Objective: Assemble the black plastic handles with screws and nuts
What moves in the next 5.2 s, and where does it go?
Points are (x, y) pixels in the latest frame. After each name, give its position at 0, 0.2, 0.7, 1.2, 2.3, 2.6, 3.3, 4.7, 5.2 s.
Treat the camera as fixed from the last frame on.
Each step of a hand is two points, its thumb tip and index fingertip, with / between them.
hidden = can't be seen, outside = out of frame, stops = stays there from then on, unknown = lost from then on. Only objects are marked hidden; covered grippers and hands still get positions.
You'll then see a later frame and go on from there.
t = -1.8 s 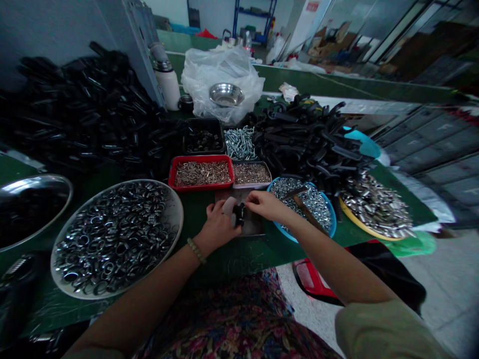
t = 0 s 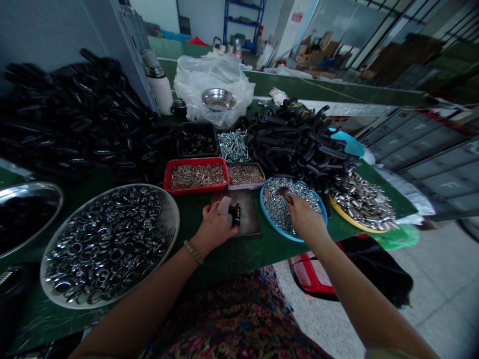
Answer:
wooden-handled hammer: (293, 206) (264, 206) (300, 214) (313, 224) stops
black plastic handle with hinge head: (234, 214) (233, 213) (236, 212) (234, 197) (215, 209) (218, 214) (220, 211) (221, 220) (219, 217)
small shiny metal sleeve: hidden hidden hidden hidden (264, 208) (260, 213) (248, 210) (237, 209) (232, 213)
left hand: (234, 223)/(233, 201) (234, 222)/(232, 201) (237, 216)/(240, 205) (234, 184)/(235, 180) (226, 213)/(213, 195) (228, 206)/(219, 199) (230, 217)/(221, 198) (218, 204)/(218, 195) (232, 217)/(226, 195)
right hand: (289, 205)/(287, 196) (259, 211)/(252, 201) (283, 206)/(285, 194) (359, 201)/(356, 199) (263, 213)/(263, 205) (261, 215)/(259, 209) (249, 210)/(248, 206) (237, 203)/(235, 201) (236, 210)/(234, 209)

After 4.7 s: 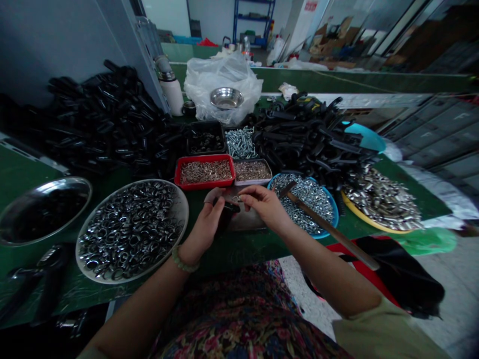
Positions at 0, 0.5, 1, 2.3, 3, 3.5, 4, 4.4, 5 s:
black plastic handle with hinge head: (226, 213) (223, 210) (214, 196) (231, 222) (228, 229) (216, 226) (213, 229) (224, 232) (229, 214)
black plastic handle with curved jaw: hidden hidden hidden (281, 200) (260, 233) (268, 237) (265, 245) (246, 236) (236, 203)
small shiny metal sleeve: (241, 202) (236, 206) (219, 190) (228, 195) (234, 203) (233, 203) (227, 208) (234, 202) (248, 214)
left hand: (223, 198)/(224, 190) (236, 210)/(231, 189) (223, 196)/(221, 192) (235, 198)/(233, 200) (238, 210)/(238, 206) (231, 211)/(231, 202) (227, 213)/(225, 208) (237, 207)/(237, 205) (236, 226)/(245, 217)
right hand: (240, 197)/(239, 195) (240, 203)/(238, 203) (274, 136)/(273, 133) (284, 199)/(271, 192) (247, 199)/(249, 215) (238, 199)/(248, 213) (229, 200)/(238, 214) (241, 196)/(240, 211) (219, 164)/(218, 167)

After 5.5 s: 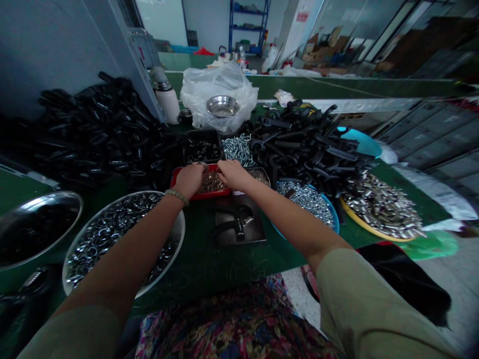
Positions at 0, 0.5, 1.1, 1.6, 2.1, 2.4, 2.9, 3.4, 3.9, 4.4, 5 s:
wooden-handled hammer: (323, 234) (323, 234) (323, 234) (323, 234) (300, 214) (282, 220) (298, 239) (284, 222) (288, 224) (331, 239) (331, 239)
black plastic handle with hinge head: (227, 226) (227, 226) (233, 225) (235, 226) (236, 226) (236, 227) (228, 199) (237, 228) (238, 230) (227, 218) (226, 225)
black plastic handle with curved jaw: (235, 210) (235, 210) (239, 210) (242, 210) (240, 209) (240, 210) (236, 206) (243, 211) (237, 211) (243, 229) (243, 231)
small shiny metal sleeve: (248, 220) (248, 220) (247, 220) (249, 220) (248, 217) (248, 220) (245, 202) (251, 220) (250, 221) (241, 210) (239, 210)
left hand: (205, 173)/(207, 173) (228, 202)/(232, 199) (234, 213)/(238, 209) (238, 213)/(241, 209) (234, 230)/(239, 215) (233, 231)/(239, 214) (234, 207)/(237, 203) (234, 230)/(240, 213) (231, 232)/(243, 219) (230, 220)/(226, 224) (248, 174)/(246, 176)
right hand: (218, 174)/(217, 172) (259, 211)/(253, 209) (252, 210)/(255, 215) (251, 214)/(253, 215) (295, 213)/(295, 206) (273, 220)/(266, 208) (284, 210)/(278, 197) (275, 218)/(266, 207) (279, 220)/(274, 207) (261, 186)/(261, 183) (256, 180)/(252, 178)

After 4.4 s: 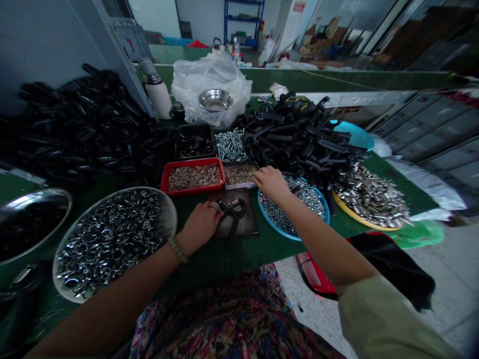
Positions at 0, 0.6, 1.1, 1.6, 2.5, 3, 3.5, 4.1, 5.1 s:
left hand: (221, 213)/(218, 217) (240, 168)/(239, 169) (241, 166)/(241, 165) (226, 193)/(227, 191) (229, 211)/(229, 212) (227, 217)/(228, 216) (226, 217)/(227, 217) (227, 225)/(230, 219) (227, 225)/(229, 216)
right hand: (253, 179)/(253, 177) (248, 173)/(245, 172) (243, 198)/(240, 200) (237, 197)/(236, 200) (238, 201)/(236, 202) (238, 199)/(236, 200) (238, 200)/(236, 201) (236, 199)/(234, 199) (258, 198)/(254, 187)

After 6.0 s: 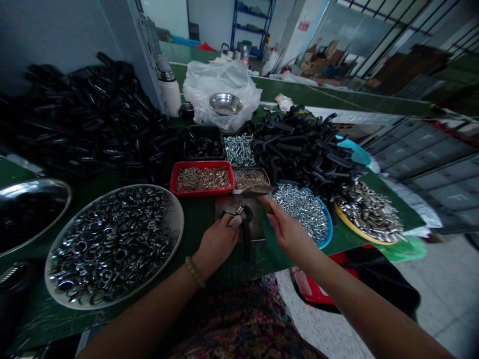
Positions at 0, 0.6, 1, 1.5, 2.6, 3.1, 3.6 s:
wooden-handled hammer: (269, 207) (283, 225) (293, 227) (294, 240) (277, 229) (299, 239) (321, 249)
black plastic handle with hinge head: (231, 218) (230, 222) (230, 229) (237, 223) (225, 222) (229, 227) (226, 227)
left hand: (236, 230)/(238, 223) (233, 211)/(229, 196) (245, 173)/(244, 177) (247, 209)/(248, 209) (226, 247)/(233, 235) (36, 198)/(41, 204) unknown
right hand: (267, 215)/(259, 197) (270, 224)/(263, 205) (288, 226)/(281, 208) (287, 227)/(282, 212) (266, 234)/(258, 214) unknown

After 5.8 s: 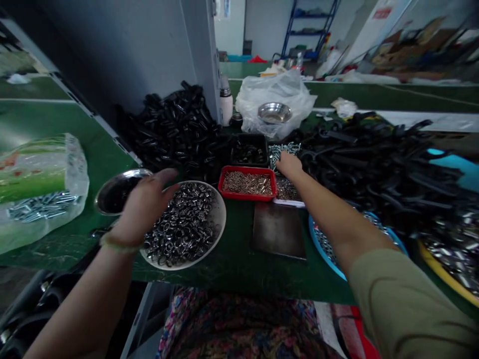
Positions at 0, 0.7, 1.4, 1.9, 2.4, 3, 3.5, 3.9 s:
long silver screw: hidden (308, 216) (289, 239) (276, 249) (279, 248) (282, 258) (385, 261) (383, 262)
small black fitting: hidden (250, 152) (286, 232) (274, 257) (279, 253) (286, 275) (386, 279) (386, 278)
left hand: (182, 197)/(184, 195) (255, 153)/(252, 150) (292, 249)/(289, 226) (276, 258)/(277, 250) (216, 203)/(215, 202) (259, 226)/(255, 227) (338, 249)/(339, 252) (335, 250)/(333, 255)
right hand: (280, 161)/(282, 158) (311, 221)/(307, 215) (287, 244)/(282, 237) (281, 246)/(285, 237) (280, 250)/(278, 243) (292, 284)/(280, 272) (389, 286)/(388, 273) (391, 284)/(389, 273)

